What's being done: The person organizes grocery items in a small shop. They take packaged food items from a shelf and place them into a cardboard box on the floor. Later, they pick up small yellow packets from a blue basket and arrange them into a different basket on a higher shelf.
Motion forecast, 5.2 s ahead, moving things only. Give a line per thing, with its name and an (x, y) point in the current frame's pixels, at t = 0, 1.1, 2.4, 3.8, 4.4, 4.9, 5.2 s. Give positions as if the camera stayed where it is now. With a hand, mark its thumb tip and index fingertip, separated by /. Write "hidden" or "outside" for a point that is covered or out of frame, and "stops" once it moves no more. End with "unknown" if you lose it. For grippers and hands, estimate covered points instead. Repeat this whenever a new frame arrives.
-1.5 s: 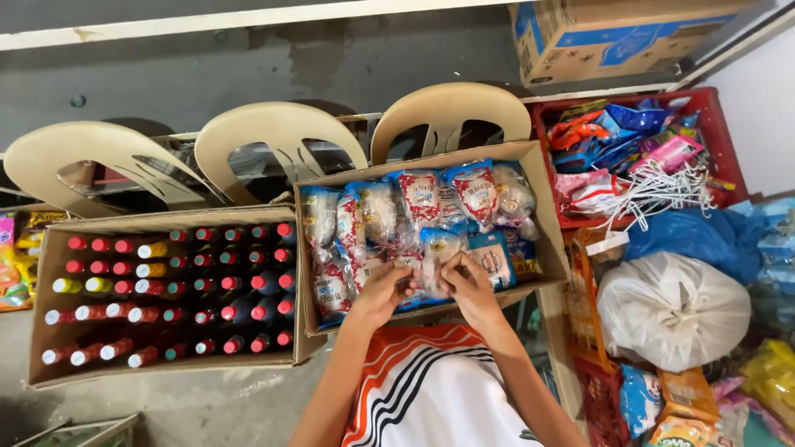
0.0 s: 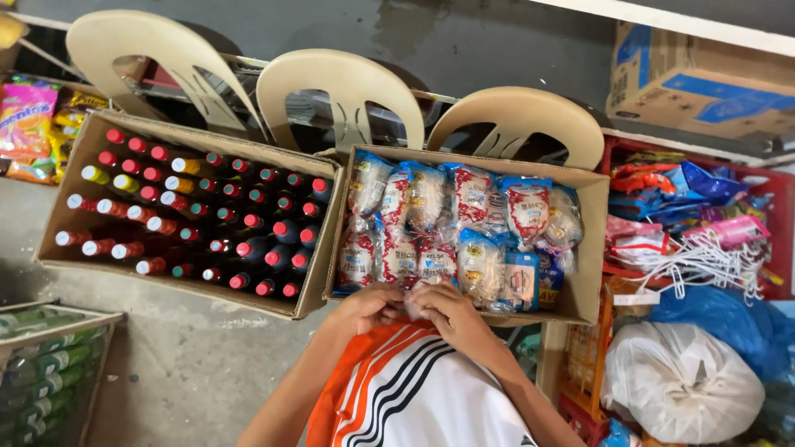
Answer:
small clear plastic food packet: (414, 298) (426, 299) (450, 301) (454, 306) (449, 302) (439, 307) (442, 301)
left hand: (404, 296)/(403, 297) (418, 302)/(419, 295) (433, 301)/(436, 307) (442, 313)/(439, 317) (432, 318)/(438, 322) (426, 315)/(431, 315) (429, 324)/(433, 315)
right hand: (423, 312)/(417, 304) (433, 294)/(427, 284) (454, 324)/(446, 313) (471, 315)/(473, 311) (448, 321)/(448, 317) (444, 307)/(447, 303) (444, 308)/(444, 304)

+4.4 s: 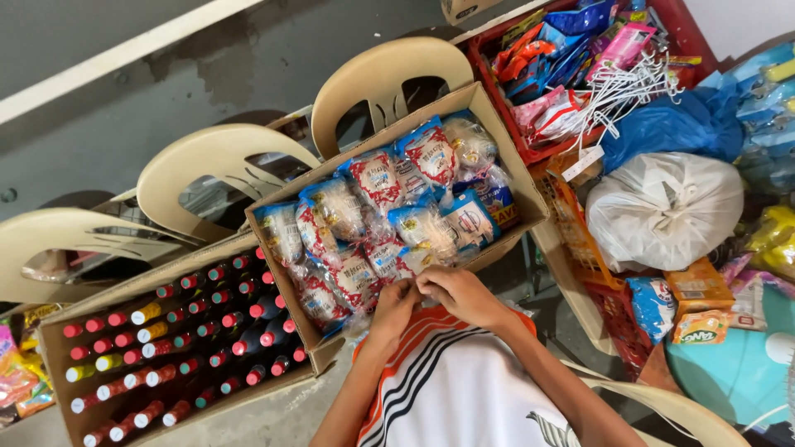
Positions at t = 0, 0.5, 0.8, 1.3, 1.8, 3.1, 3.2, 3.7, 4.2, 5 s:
small clear plastic food packet: (421, 269) (417, 280) (415, 273) (419, 276) (415, 270) (422, 272) (420, 274) (425, 271) (431, 273) (511, 215)
left hand: (421, 290)/(429, 289) (415, 292)/(419, 288) (419, 299)/(418, 289) (416, 295)/(415, 287) (413, 288)/(412, 279) (401, 275)/(386, 258) (404, 273)/(397, 257) (404, 270)/(408, 268) (408, 257)/(407, 250) (415, 251)/(416, 245)
right hand: (426, 289)/(424, 286) (417, 278)/(417, 273) (420, 278)/(417, 274) (418, 280)/(414, 286) (418, 268)/(412, 267) (441, 276)/(440, 270) (439, 277)/(441, 272) (450, 274)/(446, 263) (448, 269)/(446, 262) (498, 253)/(500, 245)

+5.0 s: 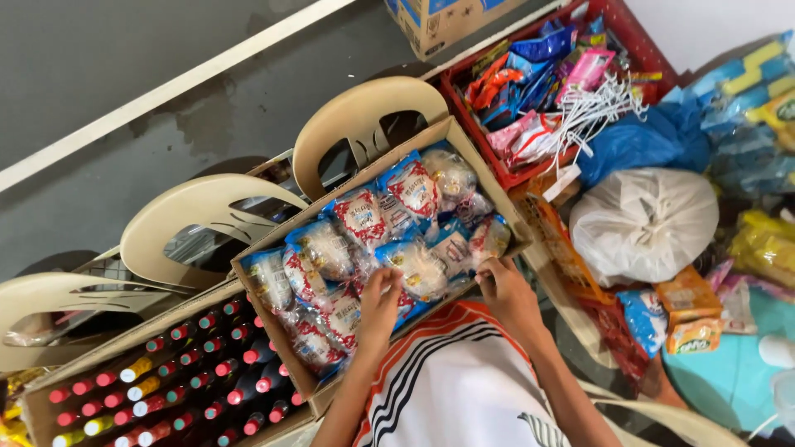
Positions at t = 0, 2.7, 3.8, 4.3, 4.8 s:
small clear plastic food packet: (488, 241) (454, 218) stops
cardboard box of food packets: (378, 255) (378, 255) (378, 255) (345, 271) (354, 269)
left hand: (400, 281)/(401, 275) (422, 251)/(396, 232) (400, 309)/(385, 278) (344, 347)/(331, 315) (326, 340)/(336, 314)

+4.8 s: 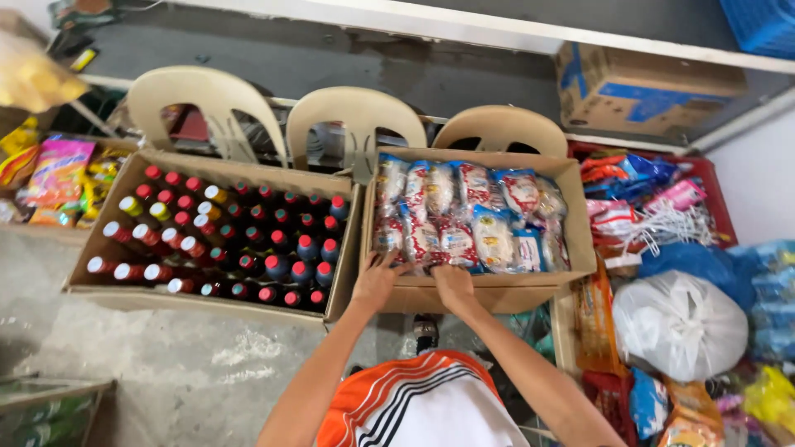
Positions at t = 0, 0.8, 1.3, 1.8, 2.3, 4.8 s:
cardboard box of food packets: (472, 226) (466, 228) (464, 233) (465, 224) (472, 220) (595, 133)
left hand: (392, 278)/(414, 263) (390, 283)/(396, 270) (385, 284)/(387, 277) (379, 281)/(380, 274) (393, 285)/(395, 276) unknown
right hand: (440, 276)/(437, 278) (440, 286)/(437, 284) (473, 324)/(481, 313) (521, 309)/(528, 302) (568, 246)/(589, 228) (742, 34)/(731, 40)

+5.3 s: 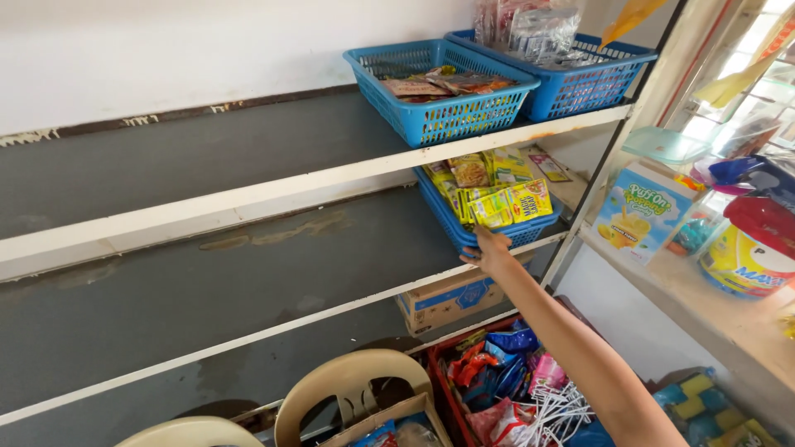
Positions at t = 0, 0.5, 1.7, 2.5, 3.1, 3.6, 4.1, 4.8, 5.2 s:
stacked blue baskets of seasoning packets: (487, 201) (431, 230) (427, 219) (421, 227) stops
bunch of yellow Magic Sarap sachets: (507, 205) (507, 205) (446, 215) (451, 230) (475, 220) (497, 211) (521, 167) (532, 27) (440, 40)
right hand: (474, 226)/(484, 234) (411, 264)/(438, 274) (440, 228)/(460, 196) (451, 246)/(465, 202) (471, 250)/(495, 218) (484, 254)/(536, 221) (496, 237)/(547, 161) (531, 51)/(555, 15) (460, 51)/(455, 14)

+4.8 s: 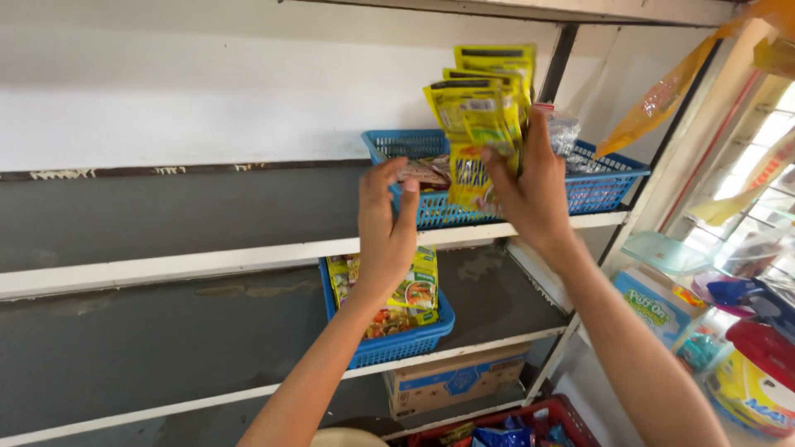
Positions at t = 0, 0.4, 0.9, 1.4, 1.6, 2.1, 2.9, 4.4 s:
bunch of yellow Magic Sarap sachets: (482, 130) (407, 120) (395, 135) (393, 145) (398, 147) (396, 144) (418, 143) (418, 143)
yellow-green Knorr mix packets: (416, 283) (416, 283) (416, 283) (416, 283) (416, 283) (416, 283) (416, 283) (432, 277)
left hand: (417, 184)/(408, 162) (412, 202)/(402, 188) (417, 194)/(404, 181) (410, 193)/(397, 177) (410, 195)/(397, 179) (414, 193)/(400, 177) (417, 195)/(405, 175) (393, 326)/(413, 334)
right hand: (488, 149)/(512, 117) (432, 132)/(429, 99) (418, 145)/(409, 122) (420, 164)/(410, 136) (423, 158)/(411, 136) (421, 160)/(413, 136) (433, 157)/(407, 113) (448, 307)/(437, 282)

